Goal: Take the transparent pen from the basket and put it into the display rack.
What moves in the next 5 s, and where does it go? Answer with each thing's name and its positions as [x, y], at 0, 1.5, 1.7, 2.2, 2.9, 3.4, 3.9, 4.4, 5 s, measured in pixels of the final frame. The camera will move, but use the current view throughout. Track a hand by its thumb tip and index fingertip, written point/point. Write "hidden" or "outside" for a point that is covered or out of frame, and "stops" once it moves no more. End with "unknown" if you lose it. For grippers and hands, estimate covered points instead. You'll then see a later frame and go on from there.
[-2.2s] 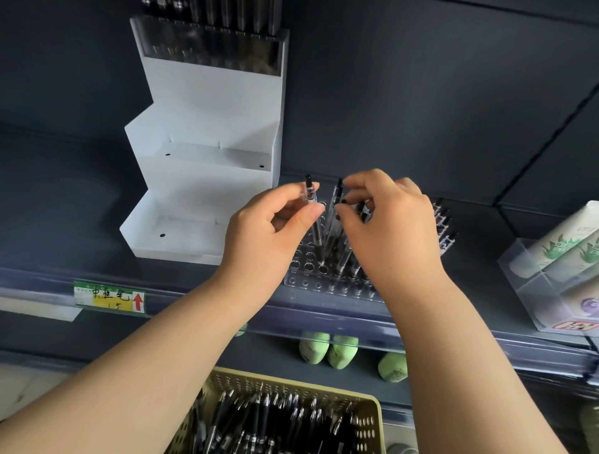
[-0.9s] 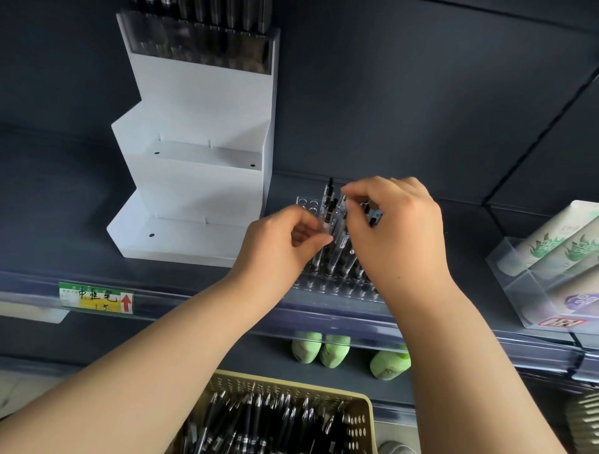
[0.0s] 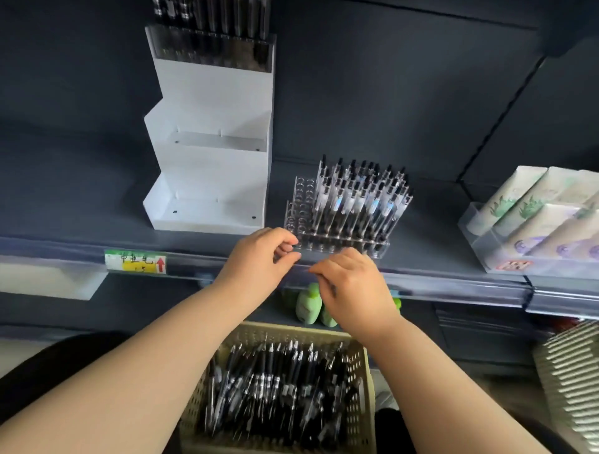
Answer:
transparent pen with black tip: hidden hidden hidden [225, 373] [246, 274] [276, 160] [282, 159] [286, 161] [290, 164]
transparent pen with black tip: hidden hidden hidden hidden [308, 273] [332, 136] [314, 161] [312, 162] [307, 178]
left hand: [297, 255]/[296, 241] [222, 385]/[222, 376] [228, 392]/[226, 378] [226, 363]/[230, 369] [260, 277]/[256, 254] [278, 162]/[278, 150] [284, 165]/[285, 150] [288, 166]/[289, 150] [293, 170]/[293, 155]
right hand: [324, 278]/[314, 273] [248, 372]/[241, 359] [240, 366]/[234, 355] [242, 388]/[233, 374] [301, 269]/[304, 280] [339, 119]/[344, 131] [312, 146]/[318, 142] [311, 145]/[316, 138] [314, 149]/[310, 142]

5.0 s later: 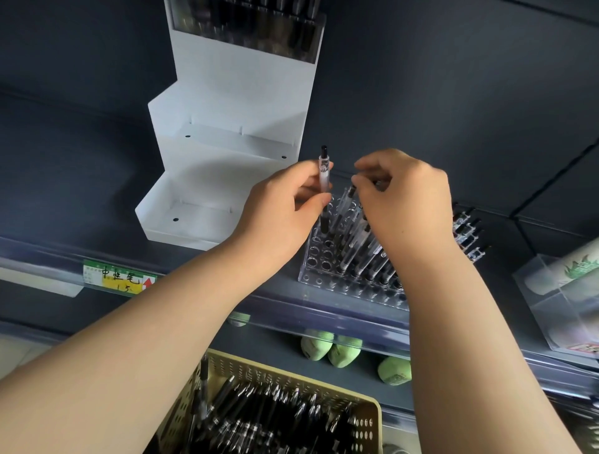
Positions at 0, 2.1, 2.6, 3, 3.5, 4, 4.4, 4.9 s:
transparent pen with black tip: hidden hidden hidden hidden [233, 407] [230, 387] [240, 358] [299, 244]
transparent pen with black tip: hidden hidden hidden hidden hidden hidden [276, 395] [348, 264]
left hand: [327, 196]/[329, 176] [193, 448]/[204, 424] unknown
right hand: [359, 172]/[354, 162] outside/[294, 447] [232, 414]/[207, 395] [238, 398]/[217, 379] [260, 431]/[252, 408] [272, 445]/[257, 412] [289, 423]/[286, 385] [342, 243]/[367, 219]

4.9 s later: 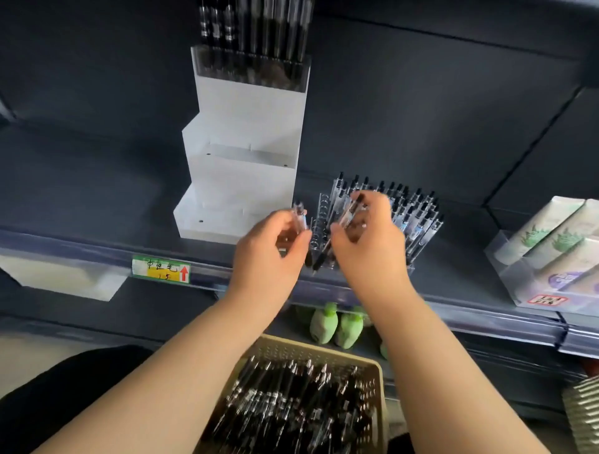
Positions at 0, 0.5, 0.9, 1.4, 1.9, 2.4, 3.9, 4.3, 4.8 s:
transparent pen with black tip: [302, 229] [321, 187] [308, 183] [318, 189] [336, 204] [333, 227] [330, 217] [330, 217] hidden
transparent pen with black tip: [339, 231] [347, 187] [340, 191] [334, 199] hidden hidden hidden hidden hidden
left hand: [308, 233]/[307, 223] [326, 192]/[328, 179] [313, 184]/[315, 171] [324, 192]/[326, 179] [340, 210]/[339, 197] [338, 224]/[337, 215] [289, 415]/[322, 424] [311, 441]/[330, 444] [310, 429]/[324, 428]
right hand: [334, 220]/[350, 200] [354, 171]/[351, 162] [343, 173]/[342, 165] [347, 183]/[346, 167] [351, 181]/[346, 169] [356, 180]/[349, 169] [352, 420]/[340, 413] [350, 431]/[345, 427] [349, 418]/[350, 417]

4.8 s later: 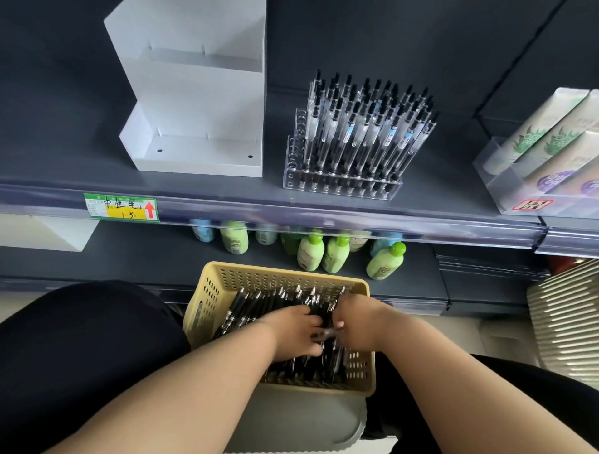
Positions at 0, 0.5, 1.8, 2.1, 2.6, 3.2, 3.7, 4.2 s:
transparent pen with black tip: hidden hidden [307, 269] [313, 224] [304, 178] [281, 62] [267, 73] [269, 69]
transparent pen with black tip: [329, 333] [351, 299] [342, 280] [339, 228] [344, 195] [360, 26] [305, 72] [304, 82]
left hand: [303, 342]/[316, 340] [295, 369]/[303, 378] [311, 256]/[310, 239] [316, 199]/[316, 182] [299, 145]/[294, 133] [276, 27]/[271, 4] [260, 48]/[257, 27] [261, 45]/[258, 23]
right hand: [339, 330]/[339, 329] [338, 302]/[354, 310] [337, 259]/[336, 267] [341, 206]/[333, 204] [350, 171]/[345, 163] outside [315, 29]/[314, 25] [310, 43]/[309, 35]

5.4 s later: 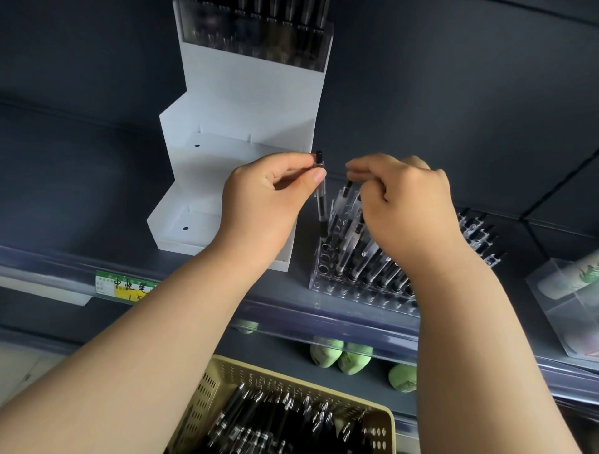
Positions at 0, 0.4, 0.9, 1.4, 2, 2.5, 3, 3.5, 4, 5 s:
transparent pen with black tip: [322, 195] [337, 207] [340, 217] [335, 225] hidden hidden hidden hidden hidden hidden
transparent pen with black tip: hidden hidden hidden hidden hidden hidden hidden [314, 448] [307, 392] [326, 221]
transparent pen with black tip: hidden hidden hidden hidden hidden hidden hidden outside outside [365, 198]
left hand: [321, 170]/[319, 150] [344, 192]/[352, 175] [348, 209]/[350, 200] [321, 220]/[325, 204] [287, 426]/[307, 426] [274, 446]/[305, 450] outside outside [312, 413]/[315, 398] [346, 197]/[344, 171]
right hand: [376, 177]/[347, 161] [374, 172]/[354, 162] [375, 174]/[354, 164] [380, 204]/[363, 189] [368, 448]/[354, 447] outside outside outside [316, 421]/[320, 429] [370, 173]/[375, 186]

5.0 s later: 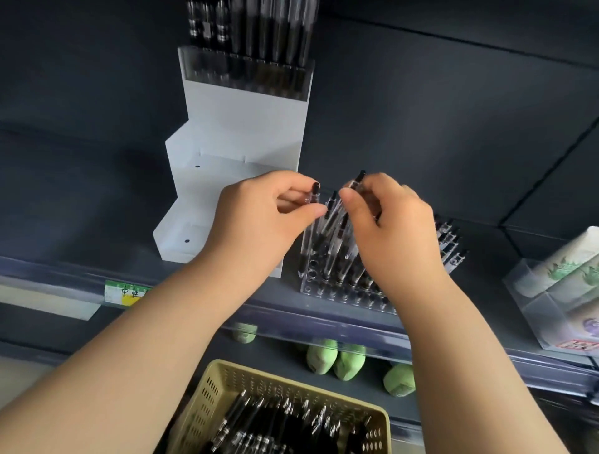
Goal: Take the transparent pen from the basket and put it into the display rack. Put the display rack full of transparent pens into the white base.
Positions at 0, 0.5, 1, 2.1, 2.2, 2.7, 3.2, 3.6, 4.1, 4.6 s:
transparent pen with black tip: [310, 227] [306, 225] [311, 224] [319, 248] [320, 250] hidden hidden hidden hidden hidden
transparent pen with black tip: [342, 206] [327, 218] [324, 230] hidden hidden hidden hidden hidden hidden hidden
clear pen display rack: [363, 267] [363, 267] [363, 267] [363, 267] [363, 267] [363, 267] [371, 263] [387, 247] [372, 268] [376, 249]
left hand: [325, 206]/[322, 184] [316, 204]/[312, 182] [322, 205]/[319, 184] [302, 262]/[300, 269] [308, 273]/[304, 265] [323, 283]/[302, 253] [334, 285]/[312, 250] [341, 270]/[328, 230] [327, 288]/[309, 259] [327, 273]/[312, 241]
right hand: [344, 185]/[350, 196] [321, 199]/[330, 196] [328, 203]/[329, 196] [313, 245]/[311, 245] [307, 302]/[311, 308] [417, 324]/[437, 300] [386, 300]/[407, 279] [403, 290]/[423, 278] [386, 306]/[411, 309] [393, 288]/[422, 287]

